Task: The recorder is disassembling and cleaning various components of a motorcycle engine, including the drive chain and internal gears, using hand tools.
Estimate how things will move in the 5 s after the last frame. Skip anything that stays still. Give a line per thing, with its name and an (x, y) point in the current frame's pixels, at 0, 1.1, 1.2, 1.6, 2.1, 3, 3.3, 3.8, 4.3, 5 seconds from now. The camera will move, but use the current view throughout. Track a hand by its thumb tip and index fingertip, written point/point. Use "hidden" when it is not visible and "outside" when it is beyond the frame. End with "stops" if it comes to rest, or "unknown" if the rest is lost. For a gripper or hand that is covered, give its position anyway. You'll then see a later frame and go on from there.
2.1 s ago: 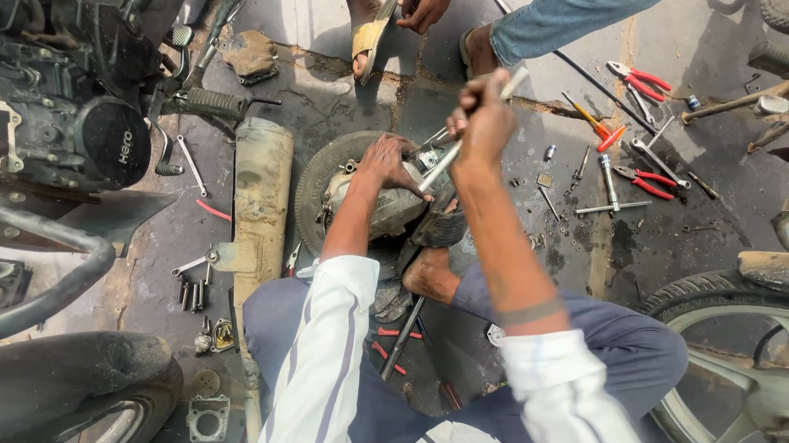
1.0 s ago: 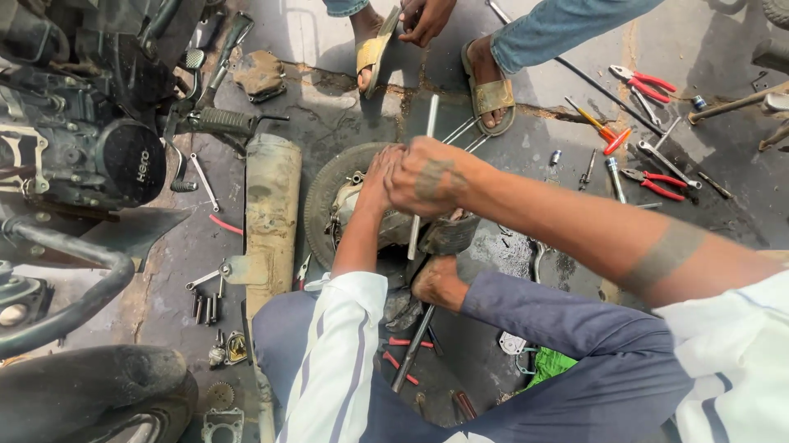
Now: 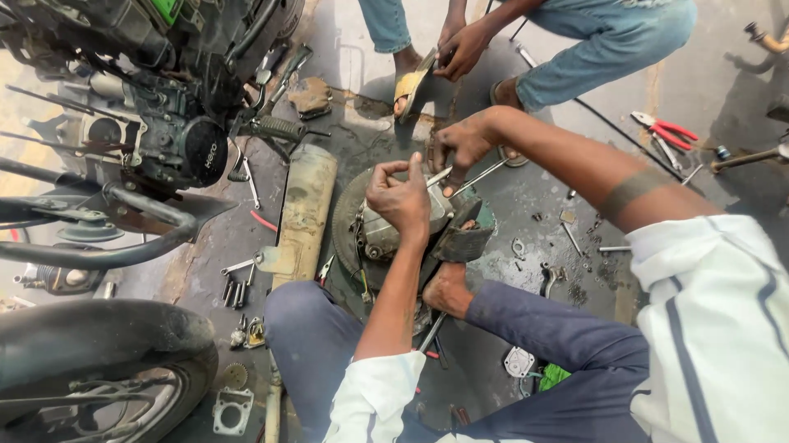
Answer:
silver T-handle socket wrench: (449, 172) (550, 217) (541, 235) (525, 244) (512, 230) (508, 227) (497, 213) (518, 235) (506, 228) (504, 224)
left hand: (412, 152)/(406, 171) (438, 202)/(443, 177) (454, 216)/(469, 190) (499, 245)/(509, 228) (493, 237)/(498, 224) (495, 233)/(498, 227) (489, 223)/(492, 209) (501, 236)/(506, 224) (496, 232)/(503, 220) (494, 221)/(500, 210)
right hand: (452, 194)/(454, 175) (532, 230)/(546, 221) (520, 241)/(529, 233) (507, 249)/(513, 244) (515, 244)/(508, 230) (515, 244)/(525, 237) (517, 237)/(524, 236) (515, 269)/(516, 234) (512, 244)/(512, 236) (512, 255)/(529, 230)

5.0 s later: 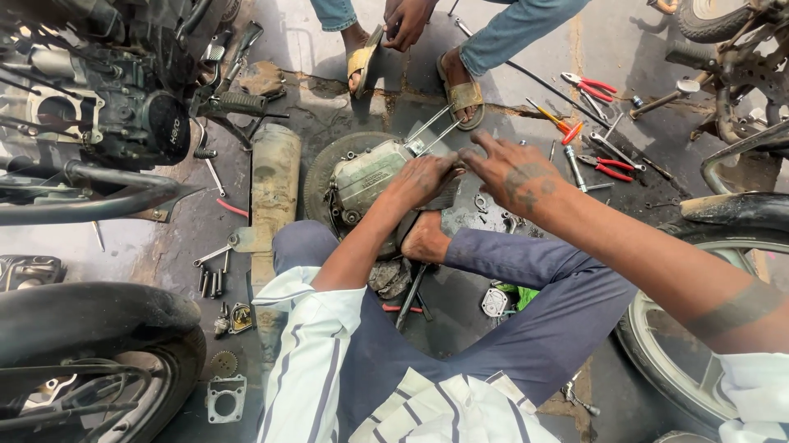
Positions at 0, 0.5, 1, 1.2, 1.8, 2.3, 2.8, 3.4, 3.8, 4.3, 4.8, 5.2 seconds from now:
silver T-handle socket wrench: (461, 165) (459, 163) (464, 160) (464, 168) (465, 174) (472, 163) (473, 150) (467, 188) (477, 183) (484, 197) (478, 194) (476, 187)
left hand: (450, 169)/(455, 158) (457, 175)/(459, 162) (458, 169)/(457, 159) (460, 177)/(464, 159) (451, 176)/(450, 164) (441, 155)/(431, 141) (420, 97)/(434, 101) (460, 198)/(465, 184) (462, 197)/(473, 188) (469, 199)/(473, 185) (469, 200)/(469, 183) (459, 195)/(470, 177)
right hand: (472, 185)/(484, 162) (466, 172)/(464, 137) (465, 158)/(500, 178) (471, 177)/(499, 180) (455, 197)/(471, 159) (442, 186)/(471, 161) (455, 153)/(489, 155) (462, 193)/(471, 190) (467, 189)/(475, 190) (487, 194)/(479, 181) (478, 207)/(484, 180) (473, 206)/(481, 193)

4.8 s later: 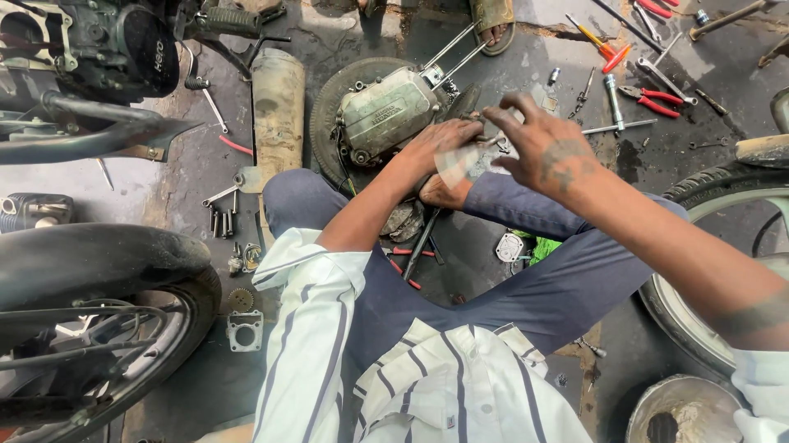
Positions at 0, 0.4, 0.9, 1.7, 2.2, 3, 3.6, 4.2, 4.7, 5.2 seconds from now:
silver T-handle socket wrench: (491, 138) (490, 130) (478, 135) (484, 136) (486, 151) (482, 148) (476, 137) (465, 128) (466, 135) (465, 139)
left hand: (481, 144)/(482, 125) (470, 138)/(484, 118) (468, 139)/(478, 126) (466, 144)/(475, 127) (475, 157)/(482, 148) (471, 147)/(479, 136) (467, 150)/(474, 135) (458, 138)/(465, 128) (439, 137)/(445, 129) (453, 146)/(452, 139)
right hand: (490, 153)/(498, 121) (484, 152)/(495, 136) (487, 151)/(503, 160) (474, 160)/(487, 148) (481, 117)/(500, 171) (479, 125)/(507, 146) (467, 152)/(491, 153) (459, 128)/(474, 117) (455, 152)/(464, 144) (474, 162)/(457, 136)

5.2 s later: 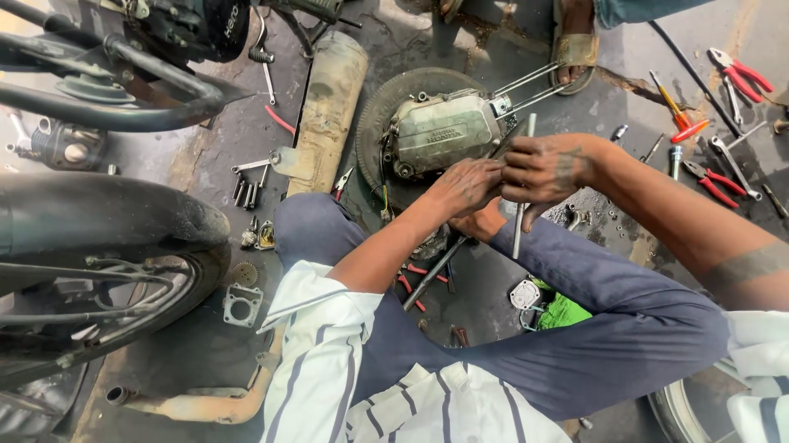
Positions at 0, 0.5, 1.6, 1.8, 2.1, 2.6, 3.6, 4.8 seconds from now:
silver T-handle socket wrench: (521, 185) (505, 178) (432, 182) (436, 179) (439, 182) (415, 180) (413, 182) (423, 192)
left hand: (504, 185)/(504, 176) (507, 196)/(508, 176) (447, 194)/(445, 177) (445, 194)/(443, 172) (447, 193)/(446, 168) (431, 182)/(429, 175) (436, 179)/(432, 168) (450, 179)/(435, 166)
right hand: (528, 215)/(517, 185) (486, 181)/(494, 169) (445, 208)/(447, 198) (442, 212)/(451, 204) (444, 218)/(451, 205) (453, 210)/(456, 204) (438, 200)/(416, 199) (423, 201)/(414, 191)

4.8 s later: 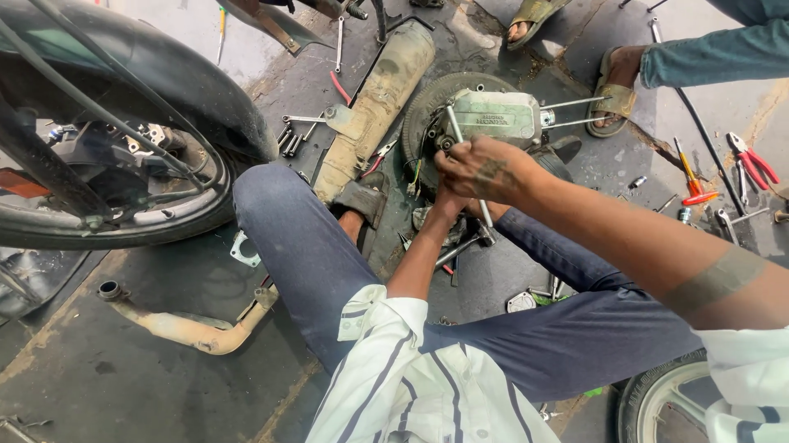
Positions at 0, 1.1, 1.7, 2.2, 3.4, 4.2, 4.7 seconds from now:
left hand: (488, 170)/(479, 156) (483, 157)/(477, 142) (478, 152)/(479, 145) (475, 154)/(472, 147) (457, 155)/(475, 158) (485, 163)/(475, 150) (474, 152)/(480, 150)
right hand: (473, 162)/(468, 151) (486, 169)/(484, 158) (483, 150)/(498, 162) (480, 154)/(476, 151) (450, 165)/(471, 180) (478, 174)/(478, 165) (477, 157)/(489, 160)

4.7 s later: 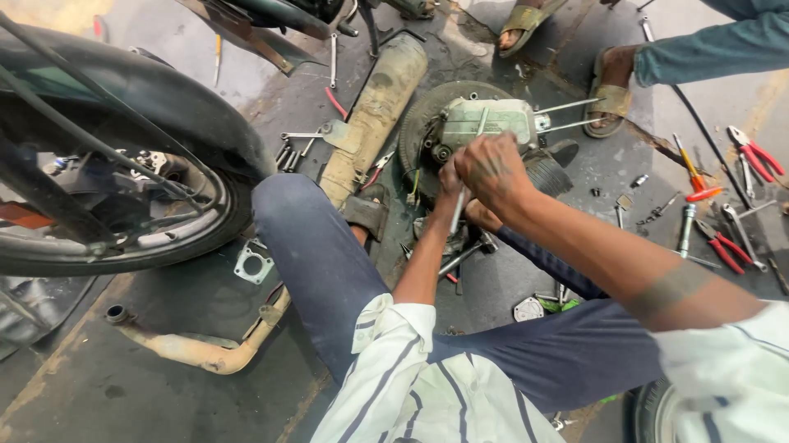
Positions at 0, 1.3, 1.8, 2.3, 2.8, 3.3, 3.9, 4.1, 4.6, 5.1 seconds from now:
silver T-handle socket wrench: (467, 175) (447, 175) (447, 190) (448, 199) (442, 175) (425, 121) (422, 130) (419, 152) (416, 139) (424, 135)
left hand: (464, 154)/(470, 152) (405, 234)/(427, 217) (426, 208)/(439, 208) (422, 196)/(416, 199) (403, 171)/(389, 146) (428, 134)/(428, 130) (427, 143)/(432, 136) (440, 150)/(438, 147) (443, 150)/(444, 151) (448, 144)/(440, 131)
right hand: (464, 160)/(477, 162) (448, 186)/(431, 171) (456, 201)/(446, 166) (452, 191)/(459, 171) (442, 188)/(453, 162) (427, 135)/(422, 122) (437, 145)/(438, 143) (423, 157)/(427, 150) (441, 158)/(448, 146) (431, 154)/(431, 149)

